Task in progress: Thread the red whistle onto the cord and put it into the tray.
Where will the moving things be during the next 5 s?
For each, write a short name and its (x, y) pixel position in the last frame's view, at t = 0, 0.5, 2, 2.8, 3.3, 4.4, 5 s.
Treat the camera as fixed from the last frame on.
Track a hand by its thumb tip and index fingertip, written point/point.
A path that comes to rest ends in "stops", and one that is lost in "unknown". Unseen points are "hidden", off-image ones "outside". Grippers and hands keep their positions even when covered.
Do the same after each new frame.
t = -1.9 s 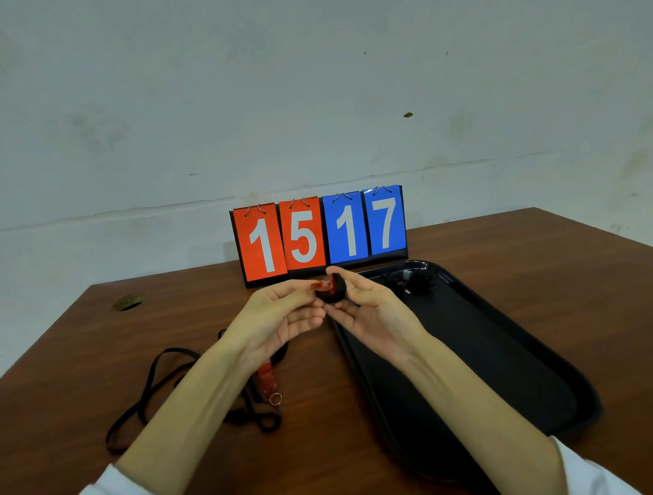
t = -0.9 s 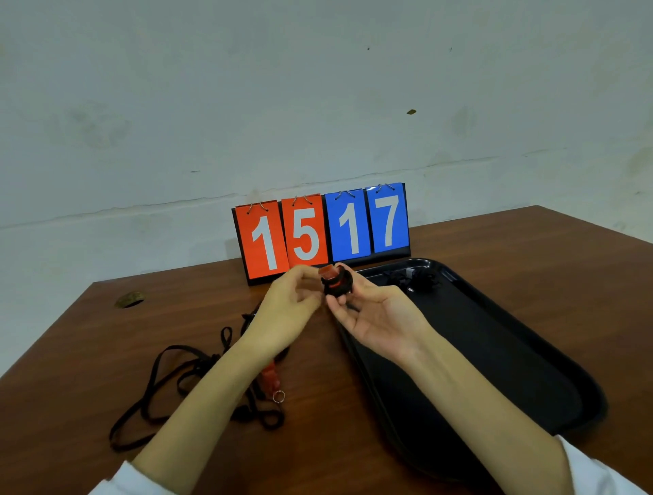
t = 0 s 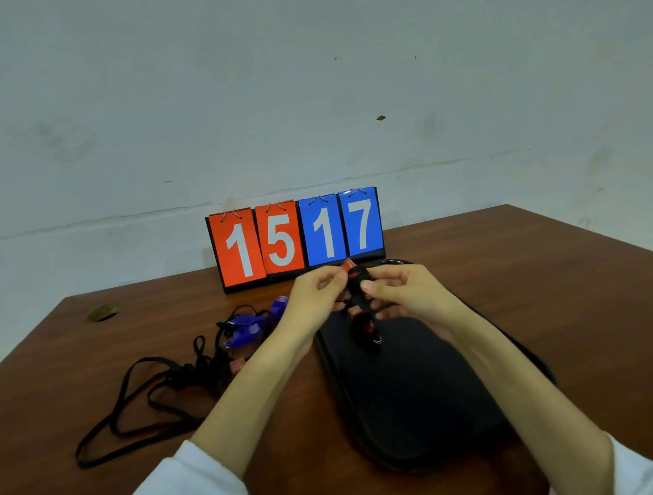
red whistle with black cord: (357, 279) (399, 310) hidden hidden hidden hidden hidden
red whistle with black cord: (237, 367) (237, 367) (361, 265) (372, 270) (333, 283) (384, 267) (367, 275)
left hand: (344, 271)/(354, 268) (384, 330)/(368, 298) (294, 321)/(298, 315) (246, 301)/(260, 284) (315, 291)/(323, 279) (260, 285)/(269, 275) (238, 258)/(245, 259)
right hand: (360, 287)/(354, 275) (395, 316)/(403, 296) (363, 255)/(347, 261) (376, 256)/(364, 264) (337, 266)/(321, 278) (394, 257)/(378, 265) (375, 265)/(361, 270)

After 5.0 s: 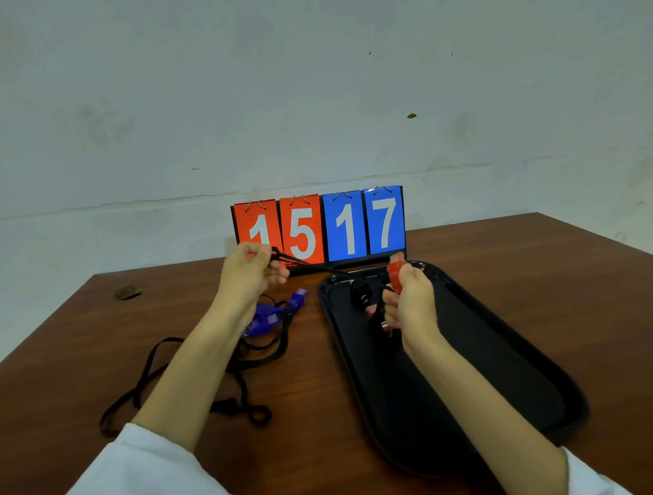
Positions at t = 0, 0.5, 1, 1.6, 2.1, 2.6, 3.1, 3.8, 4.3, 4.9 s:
red whistle with black cord: (397, 272) (407, 275) (404, 269) (404, 261) (363, 258) (339, 284) (317, 302) (308, 328) (325, 287) (314, 340)
left hand: (266, 247)/(273, 249) (278, 252)/(287, 265) (288, 249)/(277, 246) (226, 246)/(245, 255) (356, 260)/(378, 285) (319, 287)/(327, 286) (323, 289)/(330, 297) (334, 297)/(313, 319) (338, 292)/(328, 324) (344, 318)/(314, 322)
right hand: (401, 265)/(386, 268) (411, 267)/(396, 270) (410, 261)/(395, 264) (410, 254)/(397, 256) (367, 252)/(364, 244) (346, 284)/(346, 264) (331, 305)/(335, 290) (324, 327)/(323, 326) (340, 293)/(332, 274) (327, 338)/(319, 338)

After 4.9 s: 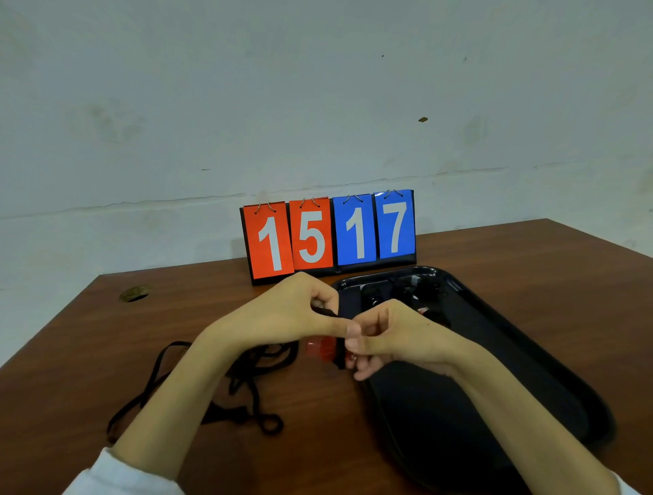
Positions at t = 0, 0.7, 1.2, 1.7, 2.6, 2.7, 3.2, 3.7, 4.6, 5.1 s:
red whistle with black cord: (330, 348) (355, 284) (330, 347) (346, 289) (332, 322) (340, 308) (374, 268) (366, 275) (358, 282) (354, 291)
left hand: (361, 325)/(328, 329) (350, 298)/(342, 335) (357, 311)/(329, 327) (351, 290)/(348, 324) (338, 291)/(339, 291) (336, 289)/(339, 286) (354, 284)/(358, 263) (351, 272)/(356, 259) (349, 282)/(353, 274) (341, 285)/(351, 288)
right hand: (343, 346)/(334, 346) (364, 295)/(356, 279) (340, 348)/(326, 331) (358, 299)/(338, 276) (341, 330)/(321, 304) (352, 317)/(329, 285) (382, 282)/(354, 266) (375, 288)/(349, 274) (360, 292)/(349, 281) (356, 299)/(340, 292)

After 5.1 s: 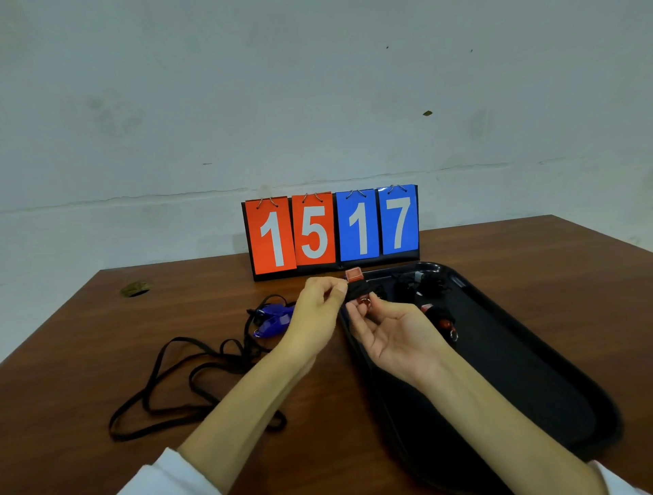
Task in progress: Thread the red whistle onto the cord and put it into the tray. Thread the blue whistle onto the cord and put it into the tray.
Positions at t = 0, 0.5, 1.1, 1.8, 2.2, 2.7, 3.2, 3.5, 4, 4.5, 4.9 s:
red whistle with black cord: (442, 322) (442, 322) (442, 322) hidden hidden (457, 316) (451, 317) (446, 318) (439, 320) stops
red whistle with black cord: (358, 287) (353, 289) (358, 286) (387, 268) (474, 297) (470, 311) (449, 315) (449, 312) (470, 316) stops
blue whistle with black cord: (271, 326) (271, 326) (271, 326) (271, 326) (271, 326) (271, 326) (271, 326) (271, 326) (286, 321) (340, 250) (381, 256)
left hand: (345, 281)/(355, 284) (344, 288)/(346, 288) (341, 289)/(348, 281) (357, 274)/(364, 269) (469, 322)/(445, 289) (454, 333)/(434, 282) (412, 342)/(394, 307) (424, 336)/(394, 298) (282, 334)/(275, 321) (348, 256)/(340, 261) (349, 302)/(346, 272)
right hand: (361, 295)/(344, 288) (355, 300)/(337, 295) (358, 295)/(345, 292) (392, 279)/(374, 276) (470, 292)/(474, 290) (459, 310)/(470, 293) (429, 318)/(423, 297) (439, 319)/(431, 306) (341, 317)/(331, 311) (353, 263)/(341, 252) (386, 251)/(372, 248)

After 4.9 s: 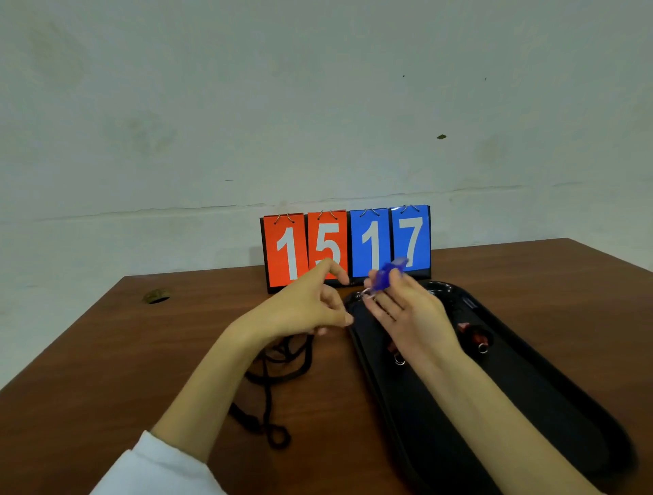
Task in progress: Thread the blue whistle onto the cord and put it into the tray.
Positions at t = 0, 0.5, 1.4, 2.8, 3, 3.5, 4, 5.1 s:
blue whistle with black cord: (387, 275) (431, 277) (362, 312) (349, 332) (341, 330) (349, 313) (365, 301) (374, 291)
left hand: (353, 318)/(352, 289) (260, 253)/(264, 262) (347, 317)/(347, 321) (358, 322)/(349, 324) (356, 308)/(352, 310) (351, 317)/(353, 326) (357, 316)/(360, 332) (368, 300)/(368, 324)
right hand: (391, 269)/(377, 266) (433, 266)/(422, 270) (362, 303)/(355, 305) (350, 313)/(339, 334) (351, 315)/(338, 335) (357, 307)/(344, 289) (373, 298)/(366, 297) (385, 286)/(373, 289)

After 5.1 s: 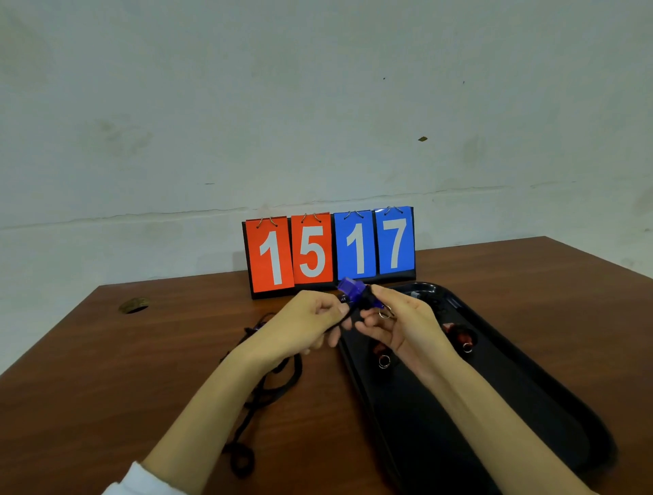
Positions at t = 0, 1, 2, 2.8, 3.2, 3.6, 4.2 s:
blue whistle with black cord: (358, 293) (366, 294) (352, 310) (366, 289) (360, 287) (358, 295) (354, 302)
left hand: (351, 303)/(352, 328) (354, 304)/(350, 339) (340, 294)/(344, 305) (353, 300)/(365, 293) (347, 286)/(351, 268) (344, 298)/(348, 285) (338, 306)/(342, 292)
right hand: (368, 289)/(356, 291) (374, 286)/(360, 292) (356, 294)/(336, 295) (372, 284)/(355, 285) (366, 286)/(353, 275) (364, 293)/(351, 284) (361, 301)/(350, 293)

